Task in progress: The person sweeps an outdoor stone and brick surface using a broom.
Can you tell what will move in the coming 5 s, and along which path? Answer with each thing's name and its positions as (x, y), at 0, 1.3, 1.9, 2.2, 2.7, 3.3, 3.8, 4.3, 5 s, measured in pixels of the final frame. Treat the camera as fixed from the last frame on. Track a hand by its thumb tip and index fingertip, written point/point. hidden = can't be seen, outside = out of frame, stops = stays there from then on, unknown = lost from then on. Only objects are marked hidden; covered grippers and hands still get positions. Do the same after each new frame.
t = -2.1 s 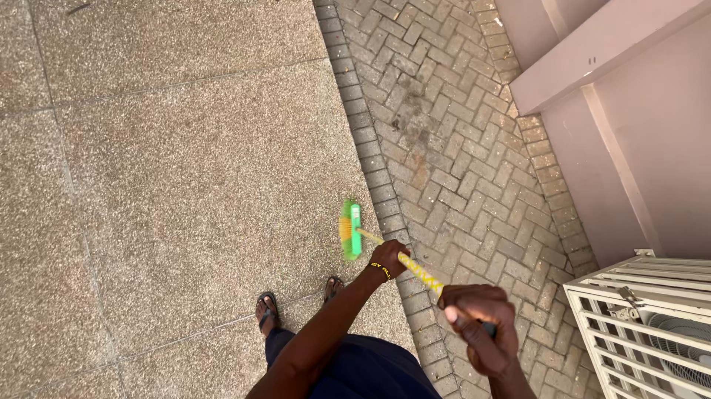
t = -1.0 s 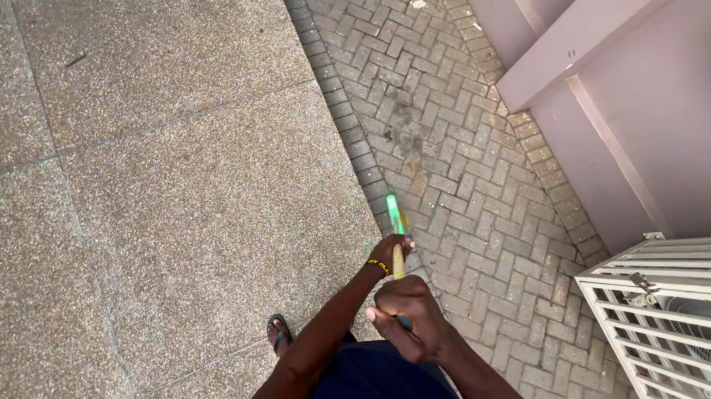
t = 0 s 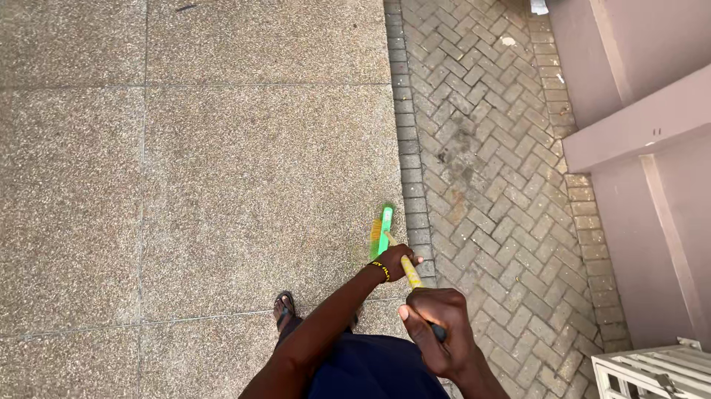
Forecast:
green broom with yellow handle: (405, 263) (242, 214) (159, 205) (252, 195) (246, 178) (328, 213) (282, 202) (367, 210) (334, 205)
left hand: (424, 258)/(408, 262) (304, 218)/(295, 217) (204, 212)/(192, 222) (302, 209)/(296, 214) (292, 206)/(289, 206) (361, 227)/(355, 231) (299, 220)/(293, 221) (390, 226)/(381, 226) (346, 216)/(339, 219)
right hand: (402, 310)/(427, 328) (117, 238)/(154, 268) (170, 186)/(188, 214) (217, 184)/(236, 218) (220, 137)/(241, 176) (324, 234)/(335, 245) (332, 186)/(331, 207) (353, 219)/(363, 231) (390, 184)/(389, 204)

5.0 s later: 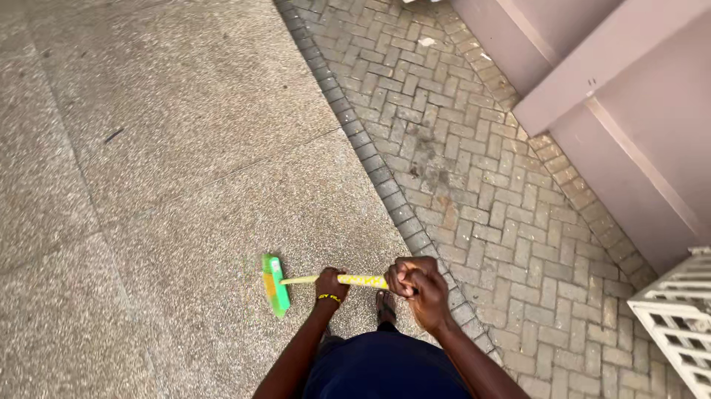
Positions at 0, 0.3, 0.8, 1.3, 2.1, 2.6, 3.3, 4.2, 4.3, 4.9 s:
green broom with yellow handle: (344, 279) (413, 251) (373, 253) (451, 234) (401, 251) (468, 227) (196, 335) (218, 271) (199, 276) (192, 283)
left hand: (350, 270)/(344, 275) (420, 242)/(413, 244) (365, 256)/(357, 259) (451, 238)/(441, 240) (393, 256)/(392, 255) (465, 227)/(449, 232) (237, 299)/(231, 318) (283, 251)/(279, 261) (264, 257)/(261, 264) (237, 274)/(235, 268)
right hand: (405, 266)/(412, 284) (435, 282)/(436, 277) (473, 235)/(478, 250) (498, 259)/(516, 263) (498, 245)/(493, 252) (592, 292)/(601, 293) (259, 320)/(290, 319) (105, 327)/(139, 314) (95, 314)/(139, 299) (183, 259)/(198, 275)

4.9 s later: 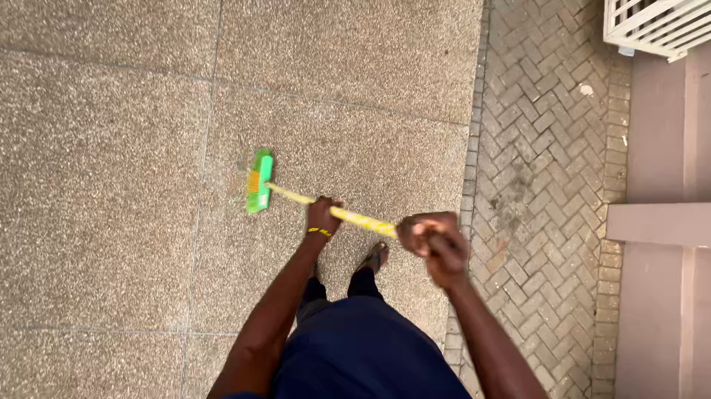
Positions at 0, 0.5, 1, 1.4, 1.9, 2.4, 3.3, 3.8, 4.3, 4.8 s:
green broom with yellow handle: (338, 212) (442, 220) (397, 214) (535, 238) (426, 221) (532, 260) (529, 239) (514, 229) (354, 169) (213, 134)
left hand: (342, 209)/(342, 203) (440, 219)/(424, 224) (381, 204)/(377, 211) (517, 237)/(508, 238) (397, 224)/(398, 222) (512, 263)/(505, 260) (510, 245)/(501, 243) (488, 236)/(477, 235) (347, 171)/(336, 174) (237, 144)/(226, 151)
right hand: (425, 230)/(421, 247) (603, 272)/(570, 285) (521, 238)/(515, 270) (638, 311)/(647, 332) (575, 251)/(566, 271) (612, 322)/(629, 338) (599, 283)/(613, 294) (703, 280)/(697, 297) (507, 166)/(503, 190) (259, 98)/(269, 128)

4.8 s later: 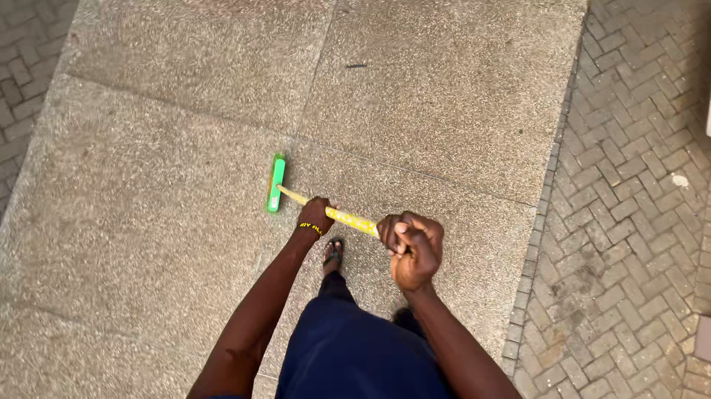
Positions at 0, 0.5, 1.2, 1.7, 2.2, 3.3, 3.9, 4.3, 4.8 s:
green broom with yellow handle: (332, 213) (422, 207) (374, 210) (418, 205) (446, 217) (558, 279) (547, 234) (558, 241) (628, 258)
left hand: (337, 208)/(326, 211) (436, 221)/(437, 216) (383, 225)/(387, 221) (419, 229)/(416, 226) (445, 226)/(432, 228) (537, 282)/(526, 281) (510, 230)/(500, 226) (528, 242)/(525, 239) (581, 256)/(561, 258)
right hand: (405, 225)/(406, 248) (450, 214)/(458, 243) (439, 216)/(425, 234) (515, 237)/(522, 267) (553, 221)/(551, 255) (683, 320)/(661, 314) outside outside/(703, 283) outside

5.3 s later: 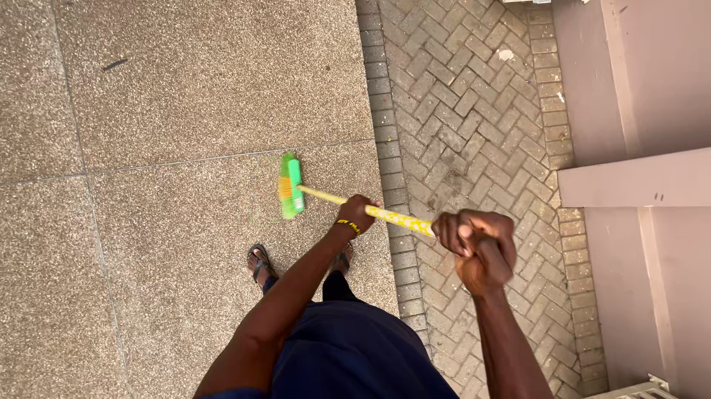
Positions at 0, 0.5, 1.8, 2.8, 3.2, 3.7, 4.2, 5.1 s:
green broom with yellow handle: (372, 211) (416, 191) (367, 197) (254, 202) (91, 215) (142, 195) (33, 183) (149, 172)
left hand: (377, 208)/(373, 211) (420, 193)/(404, 199) (361, 207)/(354, 207) (284, 205)/(280, 198) (154, 208)/(143, 206) (211, 192)/(210, 187) (138, 184)/(128, 185) (238, 185)/(234, 182)
right hand: (468, 232)/(476, 252) (538, 244)/(537, 261) (501, 192)/(492, 214) (376, 197)/(379, 231) (95, 183)/(115, 209) (82, 212)/(101, 228) outside outside

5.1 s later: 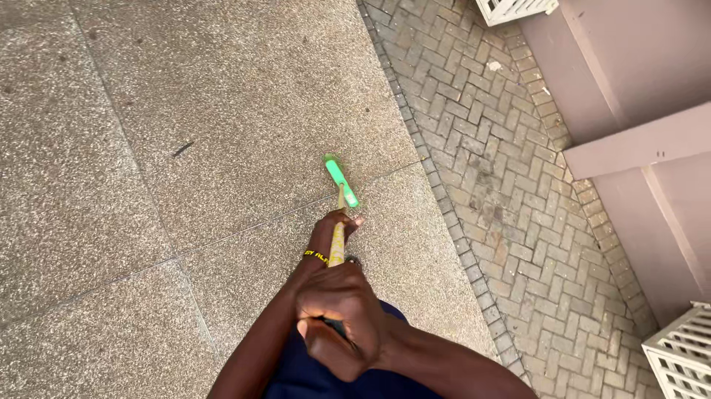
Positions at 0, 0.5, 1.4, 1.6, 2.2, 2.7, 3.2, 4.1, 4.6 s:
green broom with yellow handle: (339, 233) (259, 232) (366, 183) (360, 185) (426, 172) (408, 175) (496, 140) (498, 141) (401, 165)
left hand: (355, 226)/(352, 225) (264, 224)/(244, 225) (360, 192)/(345, 192) (348, 190)/(339, 201) (418, 180)/(408, 183) (391, 189)/(387, 191) (478, 160)/(466, 160) (485, 154)/(473, 157) (397, 167)/(383, 177)
right hand: (312, 330)/(320, 329) (334, 230)/(339, 242) (445, 206)/(450, 215) (459, 174)/(457, 192) (505, 182)/(512, 191) (510, 150)/(514, 164) (582, 135)/(586, 140) (549, 142)/(556, 146) (546, 135)/(545, 152)

